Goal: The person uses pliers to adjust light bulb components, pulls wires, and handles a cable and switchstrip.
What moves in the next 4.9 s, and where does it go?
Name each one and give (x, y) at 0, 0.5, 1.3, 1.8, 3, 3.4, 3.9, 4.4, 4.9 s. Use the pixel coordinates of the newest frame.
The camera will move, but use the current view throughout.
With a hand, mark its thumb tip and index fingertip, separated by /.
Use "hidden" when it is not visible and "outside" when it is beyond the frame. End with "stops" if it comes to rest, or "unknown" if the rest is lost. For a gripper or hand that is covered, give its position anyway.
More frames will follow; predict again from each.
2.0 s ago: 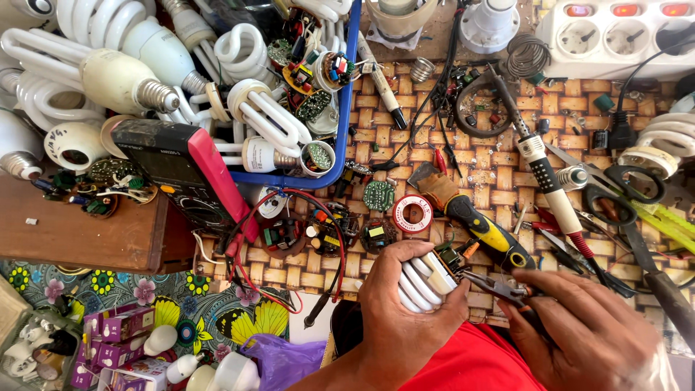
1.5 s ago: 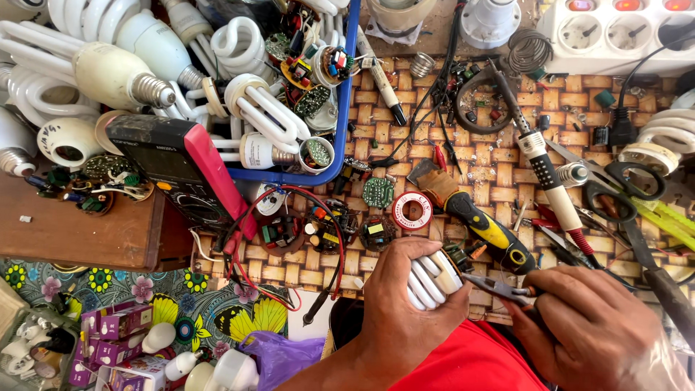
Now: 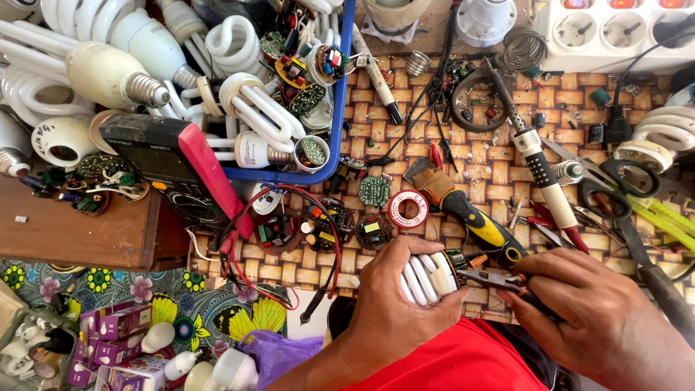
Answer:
white spiral bulb with exposed circuit board: (432, 277) (432, 279) (430, 278) (429, 276) (429, 268) (447, 267) (487, 254) (484, 240) (577, 225)
black-handled needle-nose pliers: (505, 282) (505, 284) (506, 290) (507, 285) (507, 275) (495, 277) (494, 279) (506, 210) (524, 234)
left hand: (467, 295)/(437, 251) (469, 294)/(438, 254) (467, 299)/(440, 258) (465, 293)/(433, 252) (462, 283)/(435, 251) (443, 266)/(444, 248) (481, 277)/(487, 257) (516, 264)/(498, 217) (616, 247)/(594, 212)
right hand: (510, 300)/(535, 303) (513, 299)/(534, 294) (515, 310)/(544, 307) (513, 306)/(545, 313) (518, 299)/(535, 274) (511, 301)/(537, 293) (523, 306)/(553, 302) (545, 233)/(571, 239) (663, 295)/(683, 273)

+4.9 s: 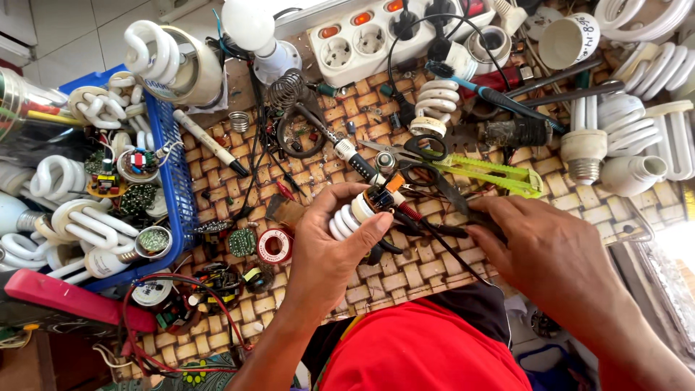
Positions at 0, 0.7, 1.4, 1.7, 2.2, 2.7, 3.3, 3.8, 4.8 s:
white spiral bulb with exposed circuit board: (358, 213) (351, 216) (313, 223) (292, 225) (318, 237) (311, 242) (312, 242) (334, 243) (339, 246)
black test cable with red alligator clips and plug: (418, 195) (418, 195) (432, 191) (428, 176) (456, 203) (468, 210) (464, 210) (459, 218) (467, 218)
black-handled scissors: (410, 159) (410, 131) stops
old knife with wooden handle: (467, 212) (453, 151) (468, 156) stops
lime green utility knife: (489, 175) (458, 167) (449, 171) stops
left hand: (387, 219)/(372, 196) (371, 220)/(356, 195) (328, 220)/(316, 199) (302, 222)/(294, 200) (353, 255)/(329, 212) (345, 248)/(315, 213) (342, 252)/(322, 216) (362, 257)/(348, 218) (369, 261)/(355, 221)
right hand: (471, 232)/(477, 208) (464, 182)/(469, 163) (451, 201)/(454, 190) (453, 178)/(454, 170) (441, 203)/(424, 191) (429, 218)/(435, 197) (422, 203)/(425, 192) (417, 206)/(416, 199) (438, 193)/(430, 151)

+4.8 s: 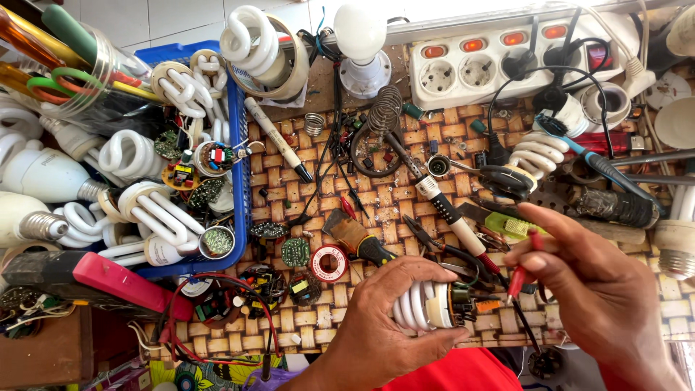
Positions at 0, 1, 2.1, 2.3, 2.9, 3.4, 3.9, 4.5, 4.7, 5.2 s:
white spiral bulb with exposed circuit board: (432, 305) (438, 313) (438, 312) (437, 312) (427, 284) (415, 283) (426, 289) (426, 280) (422, 283) (416, 262)
black test cable with red alligator clips and plug: (523, 268) (502, 286) (502, 288) (498, 285) (529, 270) (519, 269) (544, 238) (538, 284) (528, 281) (528, 281)
lime green utility knife: (527, 230) (527, 230) (527, 230) (527, 230) (527, 230) (527, 230) (583, 238) (557, 251) stops
left hand: (468, 334)/(453, 282) (470, 342)/(459, 289) (471, 342)/(460, 288) (470, 343)/(460, 289) (461, 314)/(445, 263) (451, 311)/(435, 261) (464, 320)/(447, 267) (462, 312)/(444, 260) (450, 311)/(441, 261) (437, 290)/(427, 239)
right hand: (528, 258)/(529, 210) (508, 289)/(487, 275) (515, 284)/(490, 276) (510, 285)/(483, 270) (576, 231)/(572, 210) (592, 294)/(552, 270) (626, 277)/(624, 265) (523, 143)/(525, 161) (514, 120)/(515, 146) (552, 51)/(548, 60)

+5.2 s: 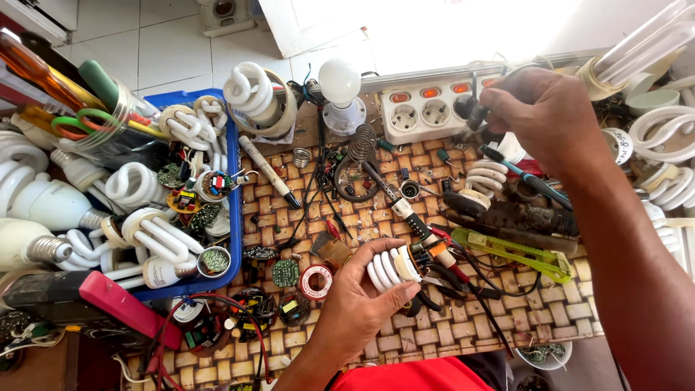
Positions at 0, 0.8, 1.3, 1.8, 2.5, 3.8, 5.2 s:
white spiral bulb with exposed circuit board: (396, 266) (397, 252) (398, 257) (397, 262) (394, 270) (404, 292) (415, 295)
black test cable with red alligator clips and plug: (491, 277) (488, 264) (481, 262) (482, 267) (477, 269) (459, 267) (478, 259)
left hand: (416, 288)/(405, 247) (410, 272)/(399, 233) (414, 278)/(402, 236) (411, 286)/(395, 243) (408, 294)/(390, 250) (425, 320)/(411, 271) (440, 312)/(429, 273)
right hand: (485, 95)/(484, 102) (432, 100)/(434, 104) (434, 102)/(433, 106) (432, 104)/(434, 106) (439, 92)/(443, 97) (465, 269)/(453, 272) (477, 295)/(470, 271)

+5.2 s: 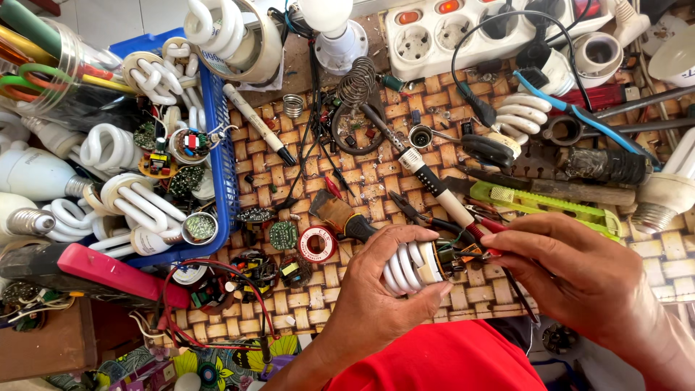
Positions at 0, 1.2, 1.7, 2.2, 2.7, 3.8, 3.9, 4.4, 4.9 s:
white spiral bulb with exposed circuit board: (418, 266) (358, 247) (347, 250) (355, 259) (332, 247) (318, 262) (314, 261) (321, 266) (324, 268)
black-handled needle-nose pliers: (421, 219) (421, 219) (421, 219) (419, 220) (480, 206) (459, 214) (456, 228) (416, 261) (409, 262)
black test cable with red alligator clips and plug: (489, 237) (466, 218) stops
left hand: (447, 286)/(436, 241) (386, 261)/(368, 221) (374, 264)/(357, 222) (389, 275)/(368, 229) (359, 256)/(345, 217) (350, 265)/(320, 230) (347, 262)/(316, 232) (355, 259)/(315, 236) (356, 264)/(319, 240)
right hand: (496, 265)/(489, 237) (450, 230)/(443, 214) (494, 195)/(502, 179) (432, 229)/(435, 210) (493, 220)/(499, 198) (451, 227)/(473, 213) (446, 237)/(473, 239) (412, 267)/(430, 272) (402, 271)/(418, 266)

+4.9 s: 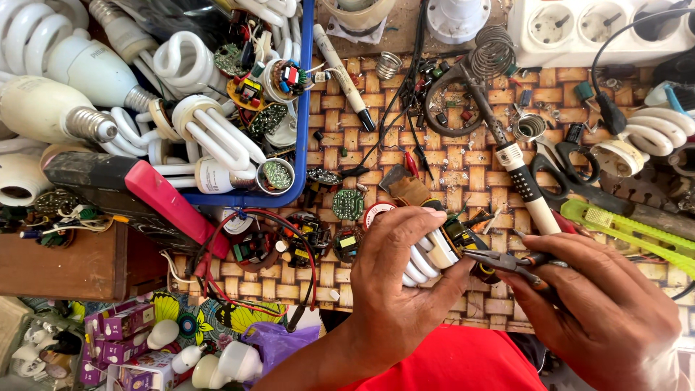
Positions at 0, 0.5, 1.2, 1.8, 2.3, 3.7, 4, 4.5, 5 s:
white spiral bulb with exposed circuit board: (434, 252) (438, 255) (434, 257) (434, 261) (437, 269) (453, 273) (453, 276) (448, 273) (443, 282)
black-handled needle-nose pliers: (513, 264) (513, 267) (513, 277) (515, 280) (518, 275) (522, 271) (522, 277) (517, 279) (512, 289)
left hand: (470, 255)/(439, 220) (475, 266)/(452, 222) (475, 273)/(453, 225) (475, 281)/(450, 229) (479, 285)/(464, 243) (493, 275)/(460, 241) (491, 283)/(466, 244) (483, 284)/(466, 247) (475, 290)/(462, 253)
right hand: (503, 272)/(522, 271) (509, 280)/(528, 284) (512, 298)/(520, 286) (515, 295)/(535, 300) (517, 280)/(542, 275) (516, 278)/(533, 289) (517, 290)/(531, 299) (516, 284)/(538, 297) (514, 291)/(537, 303)

